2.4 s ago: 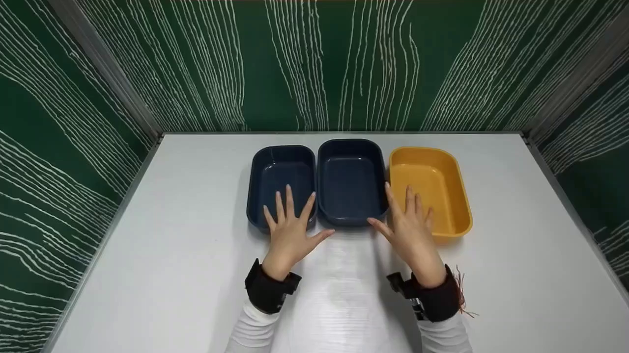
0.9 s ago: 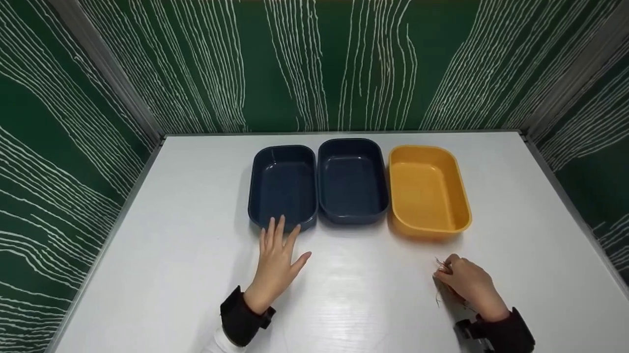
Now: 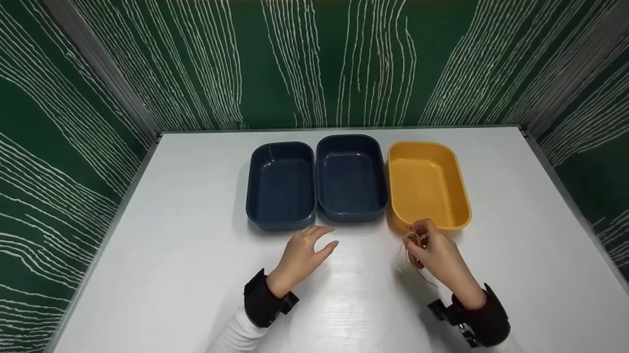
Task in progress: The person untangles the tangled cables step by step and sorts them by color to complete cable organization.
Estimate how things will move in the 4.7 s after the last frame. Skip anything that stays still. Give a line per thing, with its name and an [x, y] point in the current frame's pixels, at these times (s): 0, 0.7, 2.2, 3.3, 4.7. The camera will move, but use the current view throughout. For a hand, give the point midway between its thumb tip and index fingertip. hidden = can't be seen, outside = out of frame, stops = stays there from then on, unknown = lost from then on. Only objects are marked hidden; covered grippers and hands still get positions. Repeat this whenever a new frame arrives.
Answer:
bundle of tangled colored wires: [416, 245] [360, 226] [341, 215] [335, 215] [330, 210]
red wire: hidden hidden hidden [361, 218] [373, 202]
left hand: [348, 234] [375, 225] [363, 212] [358, 214] [352, 210]
right hand: [421, 234] [373, 211] [376, 207] [392, 205] [423, 189]

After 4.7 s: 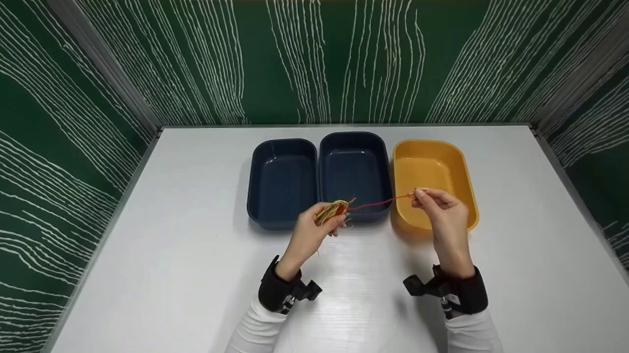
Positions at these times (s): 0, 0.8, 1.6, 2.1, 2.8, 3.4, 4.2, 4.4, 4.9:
bundle of tangled colored wires: [333, 212] [334, 221] [320, 225] [288, 217] [287, 218] [291, 217] [292, 217] [295, 218] [305, 216]
red wire: [378, 203] [386, 205] [397, 206] [434, 194] [455, 177] [447, 179] [422, 201] [421, 204] [430, 197]
left hand: [357, 211] [356, 220] [339, 223] [306, 215] [307, 219] [311, 218] [312, 217] [316, 217] [325, 216]
right hand: [431, 190] [436, 187] [471, 185] [503, 189] [537, 189] [514, 191] [477, 200] [474, 203] [467, 207]

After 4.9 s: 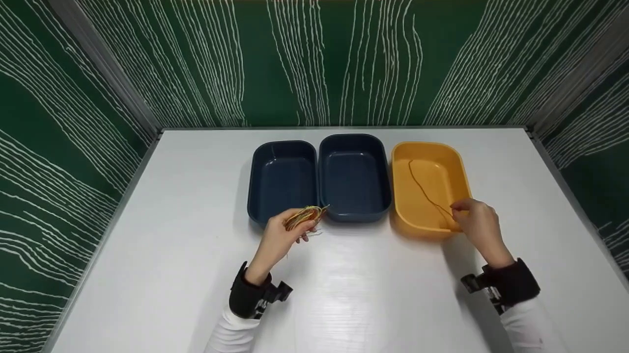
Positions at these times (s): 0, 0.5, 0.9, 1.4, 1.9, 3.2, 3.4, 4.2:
bundle of tangled colored wires: [306, 217] [314, 217] [322, 215] [329, 215] [330, 216] [319, 218] [320, 218] [311, 217]
left hand: [325, 216] [335, 216] [343, 215] [350, 214] [351, 214] [345, 223] [345, 223] [337, 217]
right hand: [464, 207] [436, 208] [391, 216] [363, 226] [358, 228] [381, 224] [385, 223] [391, 221]

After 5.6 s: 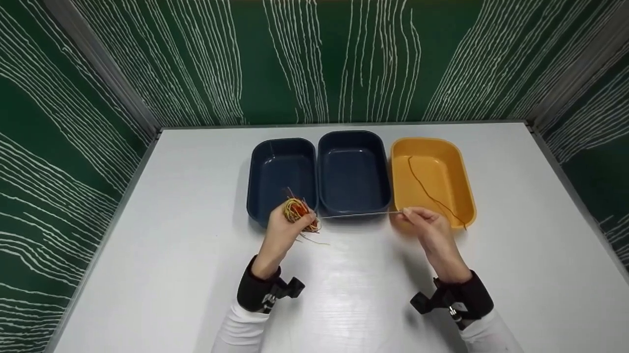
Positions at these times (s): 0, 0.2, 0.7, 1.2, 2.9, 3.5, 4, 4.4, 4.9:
bundle of tangled colored wires: [299, 213] [298, 213] [306, 214] [310, 218] hidden [272, 213] [281, 217] [283, 218] [287, 218]
white wire: [359, 214] [358, 212] [358, 203] [359, 213] [439, 263] [394, 222] [419, 198] [388, 158] [367, 169]
left hand: [324, 212] [325, 211] [332, 215] [338, 220] unknown
right hand: [419, 210] [418, 208] [414, 202] [415, 202] [475, 200] [477, 194] [475, 181] [462, 171] [437, 176]

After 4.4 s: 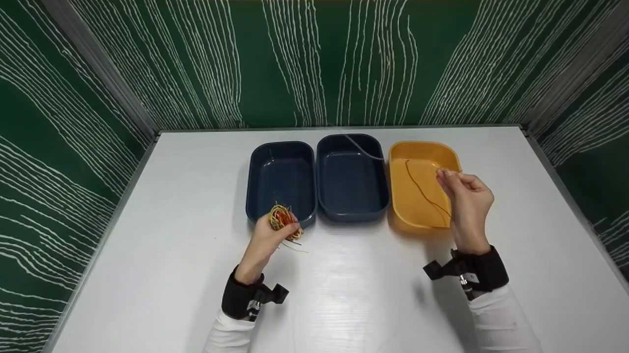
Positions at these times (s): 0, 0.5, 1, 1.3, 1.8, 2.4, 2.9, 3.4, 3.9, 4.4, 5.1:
bundle of tangled colored wires: [284, 220] [287, 220] [291, 221] [294, 222] [300, 224] [309, 226] [320, 232] [328, 233] [329, 234] [322, 234] [319, 235]
white wire: [387, 160] [366, 172] [373, 174] [355, 178] [349, 182] stops
red wire: hidden hidden hidden hidden hidden hidden hidden hidden hidden [343, 230] [355, 224]
left hand: [311, 222] [313, 222] [316, 223] [319, 224] [324, 226] [333, 231] [342, 240] [348, 242] [349, 241] [339, 241] [340, 243]
right hand: [460, 173] [435, 178] [411, 182] [401, 184] [391, 193] [398, 197] [382, 201] [359, 214] [357, 218] [374, 218] [395, 212]

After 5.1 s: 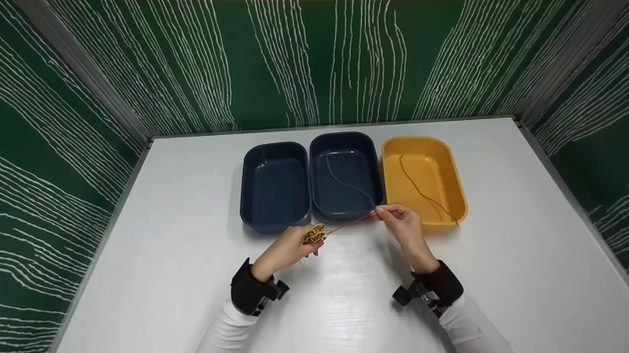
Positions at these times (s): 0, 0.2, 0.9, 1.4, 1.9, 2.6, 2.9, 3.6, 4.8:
bundle of tangled colored wires: [313, 235] [313, 236] [292, 231] [293, 231] [287, 226] stops
red wire: [350, 223] [352, 221] [364, 217] [369, 216] [389, 210] [397, 199] [414, 183] [423, 182] [413, 196]
left hand: [335, 242] [333, 243] [314, 240] [316, 239] [309, 235] stops
right hand: [390, 208] [396, 206] [441, 200] [448, 200] [465, 197] [467, 199] [476, 200] [485, 196] [457, 205]

